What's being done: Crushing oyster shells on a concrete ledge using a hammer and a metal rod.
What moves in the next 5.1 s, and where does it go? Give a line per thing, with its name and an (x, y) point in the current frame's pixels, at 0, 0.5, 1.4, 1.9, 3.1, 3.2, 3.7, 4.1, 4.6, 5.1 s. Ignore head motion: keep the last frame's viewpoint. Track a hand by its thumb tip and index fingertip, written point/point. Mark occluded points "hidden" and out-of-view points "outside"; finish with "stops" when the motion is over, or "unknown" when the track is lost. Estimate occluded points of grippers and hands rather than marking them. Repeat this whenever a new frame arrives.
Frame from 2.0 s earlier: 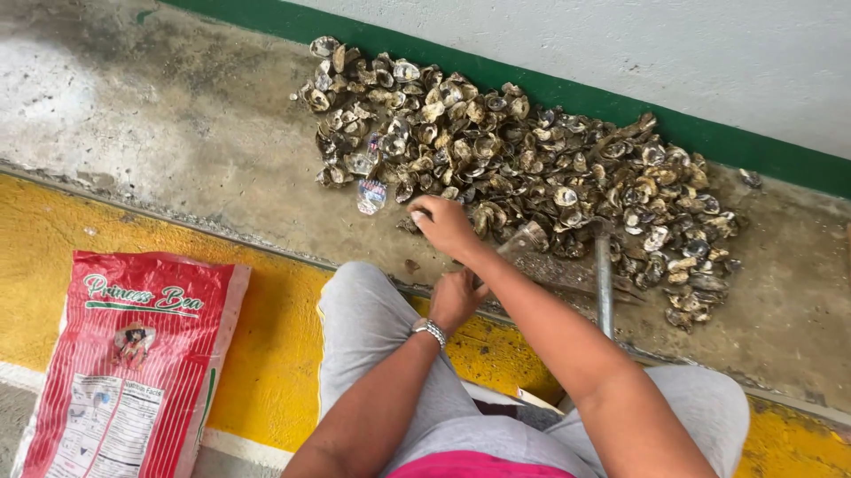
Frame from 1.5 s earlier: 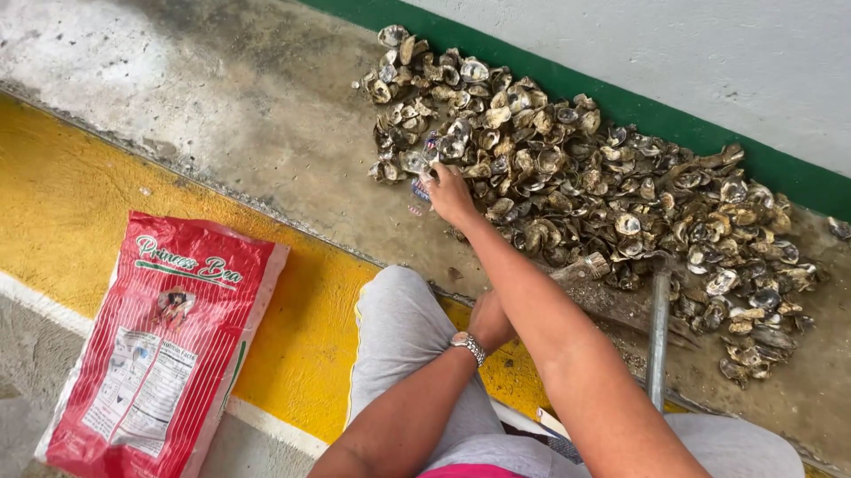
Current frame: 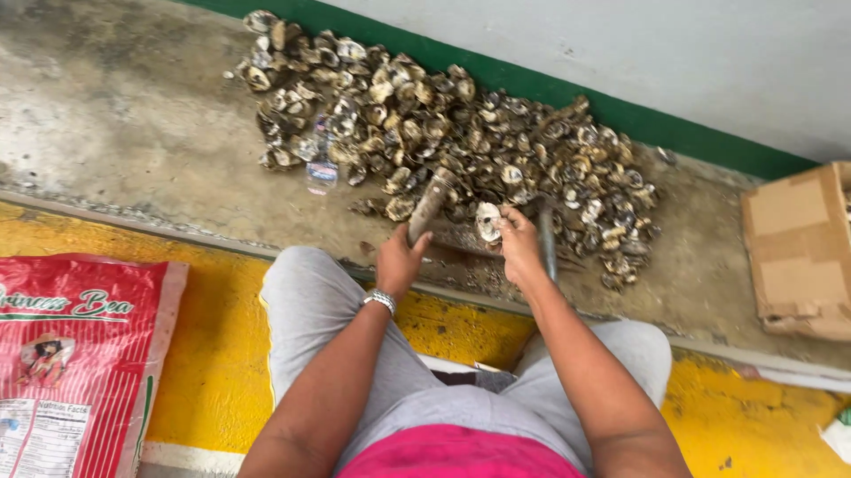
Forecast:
metal-handled claw hammer: (547, 239) (547, 239) (551, 256) (549, 268) (527, 287) (528, 286) (522, 287) (537, 266) (552, 249) (549, 243)
thick gray-brown punch rod: (427, 208) (441, 219) (450, 240) (459, 243) (457, 240) (459, 240) (456, 245) (461, 240) (447, 240) (474, 254)
white oyster shell: (488, 222) (486, 241) (498, 243) (498, 243) (498, 243) (498, 243) (498, 243) (498, 243) (498, 243) (546, 249)
left hand: (429, 237)/(413, 230) (441, 250)/(421, 246) (445, 267)/(423, 274) (453, 270)/(430, 262) (454, 268)/(433, 261) (454, 268)/(435, 261) (455, 272)/(433, 267) (455, 269)/(434, 262) (447, 268)/(426, 269) (464, 281)/(447, 268)
right hand: (494, 223)/(488, 208) (485, 240)/(489, 238) (544, 262)/(556, 249) (545, 274)/(543, 252) (523, 294)/(533, 257) (524, 293)/(534, 255) (518, 294)/(525, 259) (529, 273)/(544, 240) (548, 254)/(562, 231) (535, 242)/(544, 220)

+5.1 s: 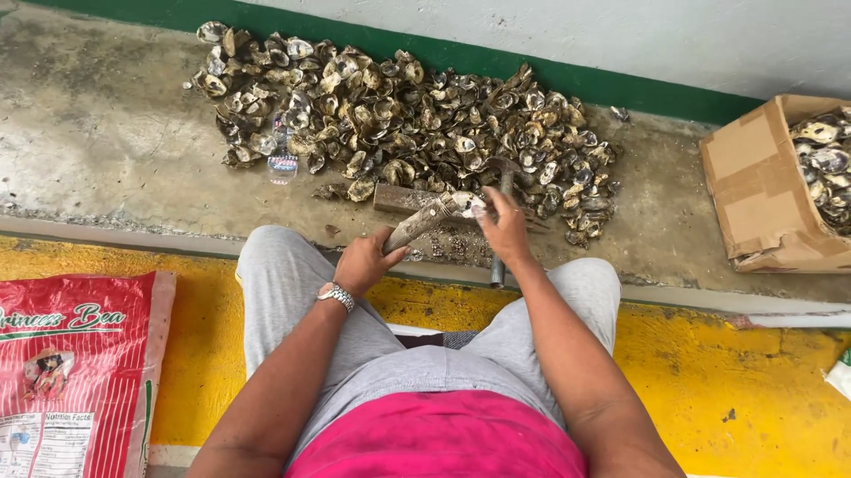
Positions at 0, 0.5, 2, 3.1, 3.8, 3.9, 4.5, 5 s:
metal-handled claw hammer: (504, 219) (504, 219) (504, 219) (504, 219) (504, 219) (502, 206) (504, 202) (487, 218)
thick gray-brown punch rod: (416, 224) (420, 226) (398, 216) (388, 211) (394, 197) (401, 199) (411, 192) (416, 189)
pale gray oyster shell: hidden hidden (243, 141) (305, 120) (430, 188) (430, 188) (430, 188) hidden
left hand: (408, 251)/(393, 241) (409, 253)/(394, 240) (401, 238)/(389, 244) (398, 214)/(384, 214) (394, 219)/(378, 220) (401, 221)/(383, 218) (410, 215)/(388, 210) (414, 212)/(389, 218)
right hand: (481, 208)/(486, 186) (479, 209)/(481, 206) (358, 193)/(351, 190) (329, 126)/(324, 117) (473, 199)/(478, 177) (491, 208)/(510, 186) (499, 202)/(498, 193) (476, 226)/(476, 224)

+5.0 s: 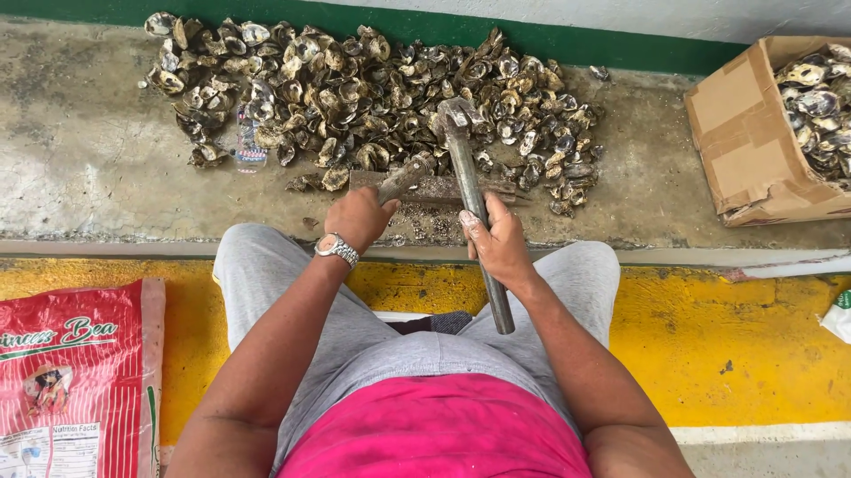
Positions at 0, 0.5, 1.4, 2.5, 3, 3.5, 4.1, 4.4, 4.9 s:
metal-handled claw hammer: (475, 206) (459, 225) (463, 222) (484, 196) stops
thick gray-brown punch rod: (400, 182) (397, 185) (402, 188) (397, 203) (396, 218) (411, 240) (368, 195) (382, 203) (384, 201)
pale gray oyster shell: hidden hidden hidden (420, 177) (423, 193) (439, 207) (468, 208) (798, 52) hidden
left hand: (400, 205)/(375, 214) (401, 208)/(375, 212) (402, 214)/(379, 219) (395, 227)/(373, 224) (391, 242)/(375, 233) (398, 257)/(388, 232) (372, 220)/(358, 219) (382, 227)/(364, 224) (384, 230)/(371, 219)
right hand: (463, 215)/(464, 213) (450, 227)/(449, 222) (453, 224)/(450, 221) (477, 197)/(482, 184) (478, 182)/(481, 165) (443, 210)/(445, 197) (482, 204)/(478, 195) (692, 121)/(691, 118) (416, 188)/(410, 179)

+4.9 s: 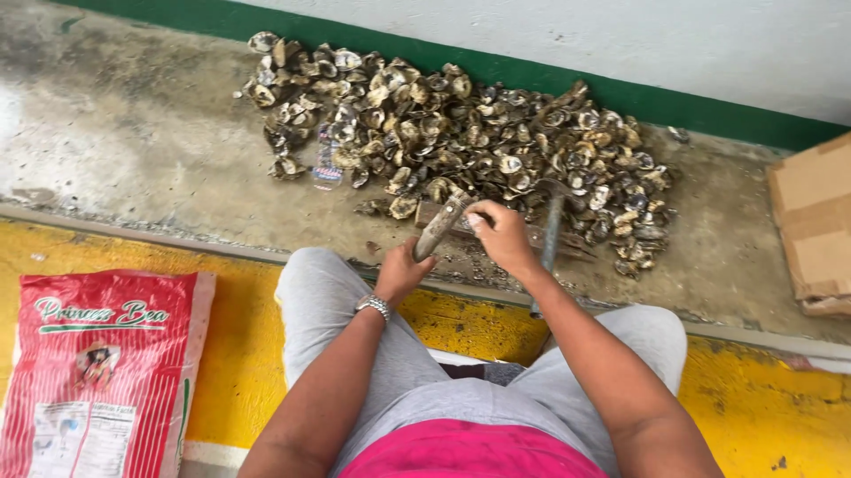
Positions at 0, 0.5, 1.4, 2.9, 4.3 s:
metal-handled claw hammer: (549, 242) (549, 242) (549, 242) (530, 233) (514, 267)
thick gray-brown punch rod: (439, 228) (446, 240) (435, 249) (429, 232) (442, 221)
left hand: (436, 259)/(423, 244) (441, 270)/(437, 257) (440, 270)/(426, 265) (420, 260)/(409, 248) (432, 254)/(420, 246)
right hand: (476, 221)/(470, 211) (340, 196)/(333, 190) (340, 171)/(327, 167) (526, 238)/(537, 212) (515, 277)/(502, 255)

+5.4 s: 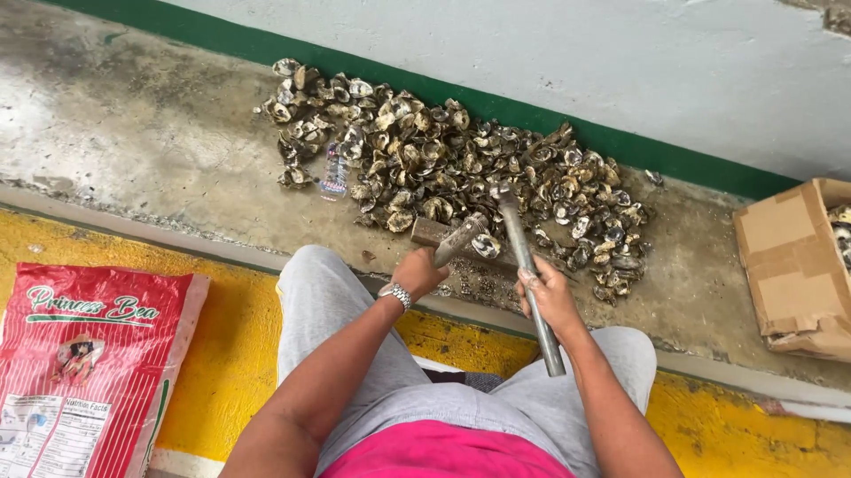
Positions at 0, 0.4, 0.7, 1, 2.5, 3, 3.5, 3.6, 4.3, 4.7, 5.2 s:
metal-handled claw hammer: (527, 270) (528, 263) (522, 260) (532, 250) (532, 250) (532, 250) (532, 250) (532, 250) (532, 250) (532, 250) (515, 248)
thick gray-brown punch rod: (456, 242) (449, 252) (439, 243) (451, 261) (428, 237) (436, 244) (430, 254) (428, 251) (432, 244) (417, 236) (431, 238)
small oyster shell: hidden hidden hidden hidden hidden hidden hidden hidden (422, 151) (479, 236) (469, 240)
left hand: (442, 269)/(434, 268) (436, 280)/(429, 272) (429, 277)/(419, 268) (438, 287)/(430, 275) (424, 268)/(417, 257) (432, 271)/(425, 267) (432, 267)/(424, 261) (432, 265)/(423, 258) (427, 269)/(421, 256) (415, 263)/(405, 248) (421, 266)/(412, 255)
right hand: (522, 272)/(517, 251) (521, 267)/(534, 252) (521, 258)/(535, 244) (499, 258)/(501, 238) (507, 242)/(504, 228) (370, 209)/(365, 200) (364, 138)/(354, 127) (362, 134)/(350, 123) (432, 164)/(428, 154) (482, 244)/(479, 229) (511, 254)/(513, 253)

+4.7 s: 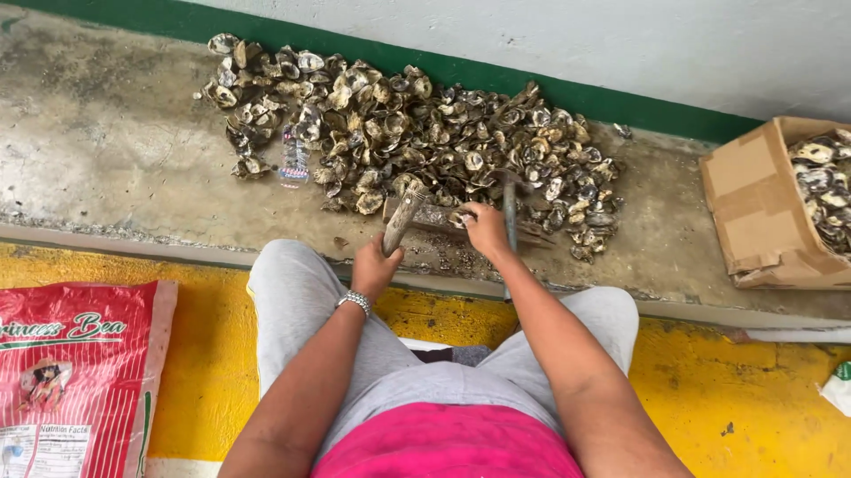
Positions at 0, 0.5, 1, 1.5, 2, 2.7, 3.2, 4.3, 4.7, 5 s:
metal-handled claw hammer: (511, 226) (499, 222) (500, 226) (501, 248) (496, 251) (490, 262) (491, 258) (516, 230) stops
thick gray-brown punch rod: (399, 222) (414, 223) (420, 216) (435, 209) (437, 211) (437, 215) (438, 216) (434, 222) (434, 232) (432, 233)
left hand: (400, 250)/(387, 235) (407, 253)/(396, 242) (406, 245)/(395, 235) (415, 226)/(405, 228) (409, 226)/(408, 227) (409, 230)/(406, 230) (412, 231)/(407, 234) (421, 254)/(410, 245) (424, 261)/(408, 254) (422, 267)/(404, 255)
right hand: (466, 222)/(462, 207) (496, 229)/(498, 228) (492, 236)/(498, 233) (493, 257)/(490, 247) (488, 272)/(486, 251) (485, 275)/(481, 264) (487, 277)/(485, 253) (510, 237)/(528, 215) (515, 230)/(527, 217) (513, 231)/(528, 213)

